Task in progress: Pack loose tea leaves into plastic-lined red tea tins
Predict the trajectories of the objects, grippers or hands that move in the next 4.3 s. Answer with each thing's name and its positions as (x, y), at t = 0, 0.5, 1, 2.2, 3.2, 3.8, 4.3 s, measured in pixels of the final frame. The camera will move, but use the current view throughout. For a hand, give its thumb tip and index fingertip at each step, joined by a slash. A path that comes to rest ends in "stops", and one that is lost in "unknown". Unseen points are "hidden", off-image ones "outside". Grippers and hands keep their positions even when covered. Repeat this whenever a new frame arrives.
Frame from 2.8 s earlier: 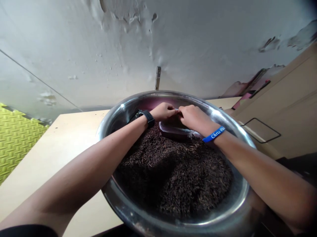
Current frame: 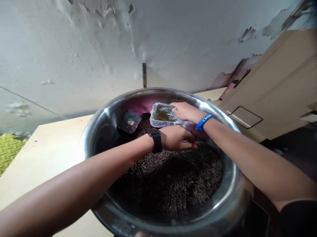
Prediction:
plastic-lined red tea tin: (166, 118) (166, 119) (166, 119) hidden (161, 124) stops
handful of dark tea leaves: hidden hidden (182, 156) (169, 107) (170, 116) (163, 112) (164, 113)
left hand: (198, 148)/(195, 146) (192, 159)/(182, 146) (193, 167)/(184, 148) (178, 112)/(176, 107) (175, 121)/(174, 115) (170, 115)/(167, 113) (169, 116)/(169, 114)

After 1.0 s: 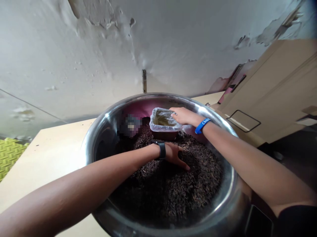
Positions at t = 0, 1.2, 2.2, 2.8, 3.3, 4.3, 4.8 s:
plastic-lined red tea tin: (165, 123) hidden (160, 130) stops
handful of dark tea leaves: (181, 160) (167, 112) (169, 120) (163, 116) (163, 118) hidden hidden
left hand: (192, 171)/(183, 152) (176, 117)/(175, 112) (174, 125)/(173, 120) (169, 120)/(166, 118) (168, 121)/(168, 119) (167, 119)/(168, 119) (165, 119)/(166, 118)

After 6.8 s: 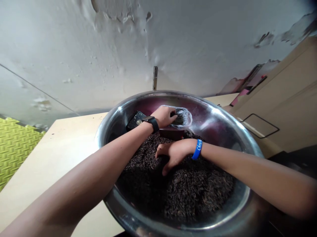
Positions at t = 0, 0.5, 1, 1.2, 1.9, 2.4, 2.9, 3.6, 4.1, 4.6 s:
handful of dark tea leaves: hidden (164, 160) (164, 153) (166, 149) (182, 109) (180, 108) (178, 111) (178, 111) hidden hidden
left hand: (177, 116)/(175, 116) (174, 114)/(176, 115) (179, 116)/(176, 118) (179, 117)/(176, 118) (176, 116)/(175, 119) (172, 103)/(177, 109) (171, 100)/(175, 109) (174, 102)/(177, 108) (173, 100)/(177, 108) (171, 98)/(176, 110)
right hand: (166, 177)/(156, 160) (165, 173)/(161, 165) (164, 160)/(160, 159) (160, 159)/(162, 157) (173, 110)/(173, 115) (174, 107)/(173, 111) (173, 109)/(172, 112) (173, 111)/(170, 111) (178, 105)/(169, 106) (156, 157)/(146, 146)

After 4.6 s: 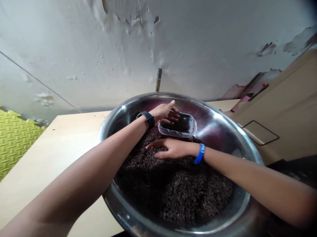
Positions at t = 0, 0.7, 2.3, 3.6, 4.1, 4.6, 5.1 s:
plastic-lined red tea tin: (177, 128) (177, 128) (159, 105) (153, 93) (149, 91) (150, 92) (154, 95)
left hand: (175, 100)/(178, 113) (176, 103)/(178, 113) (171, 110)/(167, 113) (166, 102)/(168, 100) (166, 99)/(166, 100) (165, 100)/(164, 101) (164, 99)/(163, 101)
right hand: (158, 158)/(148, 147) (148, 158)/(144, 150) (179, 134)/(176, 129) unknown

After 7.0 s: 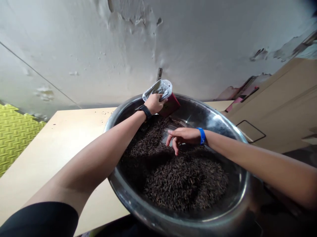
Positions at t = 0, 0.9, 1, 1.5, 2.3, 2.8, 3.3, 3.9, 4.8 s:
plastic-lined red tea tin: (161, 96) (180, 121) (181, 121) (180, 126) (175, 128) stops
large steel bowl of tea leaves: (181, 161) (181, 161) (181, 161) (181, 161) (176, 160) (177, 154) (178, 150) stops
handful of dark tea leaves: hidden hidden hidden (166, 158) (180, 113) (173, 118) (168, 118) (169, 120) hidden
left hand: (168, 100)/(165, 102) (185, 128)/(181, 127) (185, 127)/(182, 126) (183, 125)/(178, 125) (142, 105)/(139, 96) (130, 106)/(131, 98) (148, 93)/(148, 96) (167, 97)/(170, 97) (212, 121)/(211, 123)
right hand: (169, 131)/(167, 147) (165, 163)/(157, 151) (167, 166)/(156, 152) (164, 168)/(161, 159) (174, 120)/(173, 117) (170, 122)/(167, 117) (166, 124)/(162, 118) (167, 124)/(163, 118) (170, 114)/(168, 113)

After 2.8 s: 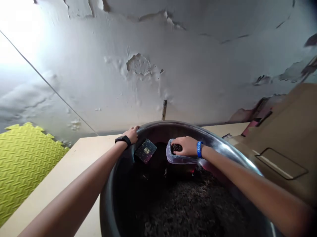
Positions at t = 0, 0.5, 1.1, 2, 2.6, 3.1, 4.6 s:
large steel bowl of tea leaves: (184, 191) (183, 187) (180, 186) stops
left hand: (137, 135)/(140, 127) (153, 123)/(154, 125) (170, 127)/(173, 127) (210, 159)/(211, 160) outside/(222, 226) outside/(232, 227) (185, 155)/(188, 152)
right hand: (174, 153)/(172, 147) (170, 154)/(167, 147) (170, 155)/(167, 147) (173, 144)/(171, 142) (172, 147)/(166, 140) (179, 134)/(175, 135) (177, 134)/(172, 140)

